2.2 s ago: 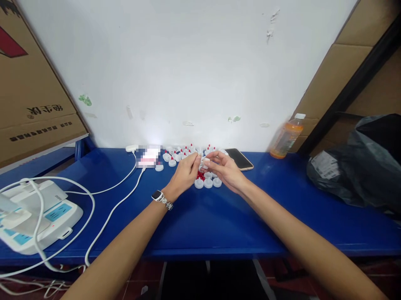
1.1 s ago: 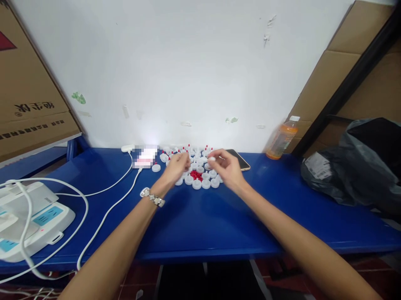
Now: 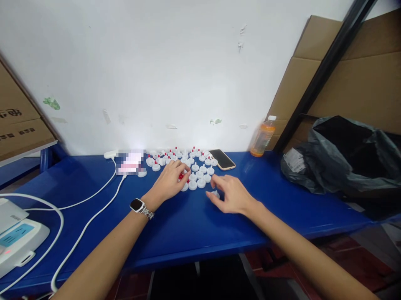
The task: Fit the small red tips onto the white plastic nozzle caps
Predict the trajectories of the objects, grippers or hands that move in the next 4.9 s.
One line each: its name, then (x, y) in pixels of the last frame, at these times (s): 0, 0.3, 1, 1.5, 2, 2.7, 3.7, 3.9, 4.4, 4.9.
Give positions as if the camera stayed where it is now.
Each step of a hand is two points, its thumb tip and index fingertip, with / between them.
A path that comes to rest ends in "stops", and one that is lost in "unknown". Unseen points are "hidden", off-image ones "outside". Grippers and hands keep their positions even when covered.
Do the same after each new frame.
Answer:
white plastic nozzle cap: (215, 194) (209, 162) hidden hidden hidden hidden hidden hidden hidden hidden
white plastic nozzle cap: hidden hidden hidden (193, 168) (207, 158) (204, 161) hidden hidden hidden hidden
white plastic nozzle cap: hidden hidden hidden hidden hidden hidden (205, 161) (200, 164) (193, 167) (197, 166)
left hand: (190, 172)/(190, 174) (190, 173)/(190, 176) (191, 172)/(190, 175) (188, 167)/(186, 170) (170, 153)/(172, 165) (187, 172)/(187, 176) (200, 160)/(199, 159) (197, 162)/(193, 169) (190, 162)/(185, 172) (193, 163)/(189, 172)
right hand: (209, 190)/(213, 189) (206, 162)/(205, 162) (208, 157)/(209, 158) (190, 171)/(188, 166) (202, 160)/(200, 158) (204, 159)/(204, 161) (207, 160)/(204, 159) (201, 165)/(198, 162) (190, 171)/(192, 169) (194, 165)/(197, 175)

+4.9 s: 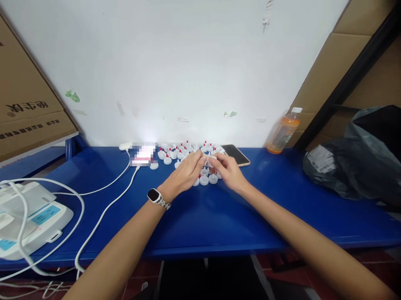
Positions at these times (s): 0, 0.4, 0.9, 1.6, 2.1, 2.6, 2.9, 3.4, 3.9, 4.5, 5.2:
left hand: (206, 157)/(202, 166) (207, 159)/(202, 170) (197, 165)/(198, 168) (197, 165)/(196, 167) (197, 165)/(196, 167) (199, 165)/(197, 168) (206, 160)/(204, 163) (215, 157)/(213, 162) (207, 159)/(206, 163) (212, 160)/(210, 157) (197, 147)/(193, 159)
right hand: (209, 159)/(211, 169) (207, 160)/(209, 176) (212, 160)/(213, 152) (199, 157)/(200, 157) (203, 155)/(204, 157) (207, 159)/(207, 158) (227, 151)/(226, 152) (218, 152)/(222, 150) (222, 156)/(226, 157) (219, 151)/(219, 149) (210, 155)/(210, 154)

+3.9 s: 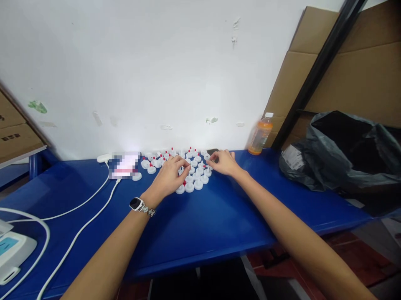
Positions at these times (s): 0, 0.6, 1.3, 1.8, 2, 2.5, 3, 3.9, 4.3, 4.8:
white plastic nozzle cap: hidden (202, 160) (193, 162) (205, 156) (197, 152) hidden hidden hidden hidden hidden
white plastic nozzle cap: hidden hidden hidden hidden hidden hidden (206, 157) (194, 169) (195, 169) (206, 161)
left hand: (191, 167)/(190, 170) (195, 167)/(194, 165) (178, 157)/(176, 169) (185, 175)/(185, 176) (186, 175)/(185, 176) (188, 175)/(186, 177) (193, 167)/(191, 172) (190, 166)/(189, 174) (191, 167)/(188, 178) (183, 170)/(183, 177)
right hand: (207, 162)/(211, 162) (202, 158)/(202, 156) (191, 164)/(192, 162) (199, 156)/(200, 155) (196, 151)/(194, 150) (195, 149)/(194, 151) (210, 156)/(208, 156) (193, 169)/(191, 170) (193, 173)/(190, 171) (204, 166)/(202, 157)

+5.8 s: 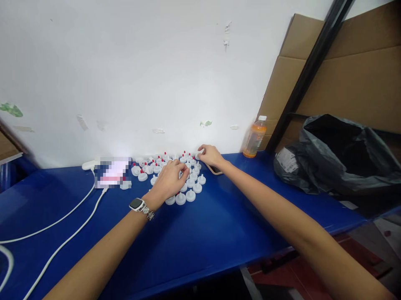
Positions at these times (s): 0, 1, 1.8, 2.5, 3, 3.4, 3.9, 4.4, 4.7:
white plastic nozzle cap: (199, 155) (187, 180) (204, 163) hidden hidden hidden hidden hidden hidden
white plastic nozzle cap: hidden hidden hidden hidden hidden (192, 161) (184, 178) (188, 175) (196, 169)
left hand: (189, 170)/(188, 176) (183, 178)/(181, 185) (180, 182)/(181, 183) (185, 182)/(185, 187) (184, 181)/(184, 186) (183, 180)/(182, 186) (181, 179)/(179, 182) (167, 166)/(166, 181) (177, 181)/(175, 185)
right hand: (199, 156)/(198, 152) (188, 176)/(185, 180) (203, 168)/(201, 159) (196, 157)/(196, 158) (197, 157)/(193, 154) (193, 159)/(193, 159) (180, 183)/(181, 175) (187, 175)/(185, 174) (192, 171)/(191, 169)

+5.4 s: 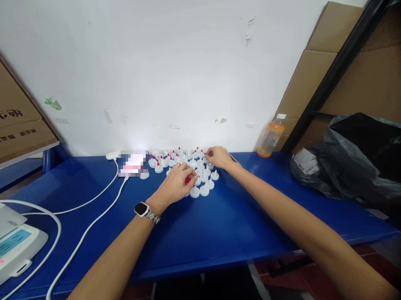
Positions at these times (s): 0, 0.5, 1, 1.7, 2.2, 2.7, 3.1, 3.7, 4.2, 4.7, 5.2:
white plastic nozzle cap: hidden hidden (193, 164) (168, 153) (187, 167) (203, 155) hidden hidden hidden hidden hidden
white plastic nozzle cap: hidden hidden hidden hidden hidden hidden hidden (195, 150) (190, 162) (187, 165) (191, 162)
left hand: (197, 177)/(196, 180) (195, 174)/(194, 179) (199, 169)/(196, 158) (173, 151)/(179, 156) (190, 172)/(186, 164) (192, 171)/(188, 170) (192, 173)/(188, 172) (189, 169)/(187, 166) (194, 167)/(194, 155) (194, 170)/(191, 162) (196, 165)/(194, 159)
right hand: (207, 156)/(207, 157) (200, 151)/(202, 152) (198, 155)/(203, 167) (213, 150)/(213, 167) (193, 163)/(190, 165) (203, 150)/(202, 151) (200, 153)/(200, 154) (195, 144)/(196, 147) (194, 157)/(196, 170) (193, 158)/(194, 170) (197, 155)/(200, 170)

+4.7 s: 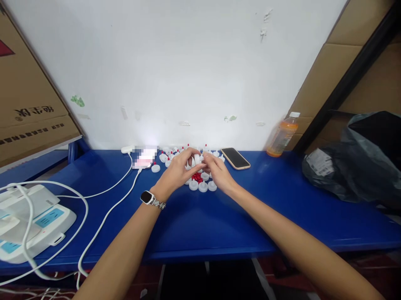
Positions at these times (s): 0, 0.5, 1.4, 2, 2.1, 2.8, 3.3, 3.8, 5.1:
white plastic nozzle cap: (197, 159) (201, 157) (189, 155) hidden hidden hidden hidden hidden hidden
left hand: (204, 165)/(201, 157) (206, 160)/(205, 155) (194, 157)/(191, 153) (198, 165)/(197, 163) (199, 165)/(197, 165) (200, 166)/(199, 167) (200, 161)/(196, 148) (206, 164)/(206, 151) (196, 166)/(194, 166)
right hand: (203, 153)/(204, 165) (208, 150)/(209, 165) (199, 165)/(198, 166) (209, 145)/(207, 147) (206, 146)/(205, 148) (206, 145)/(207, 146) (202, 152)/(202, 154) (208, 150)/(209, 164) (209, 143)/(207, 145)

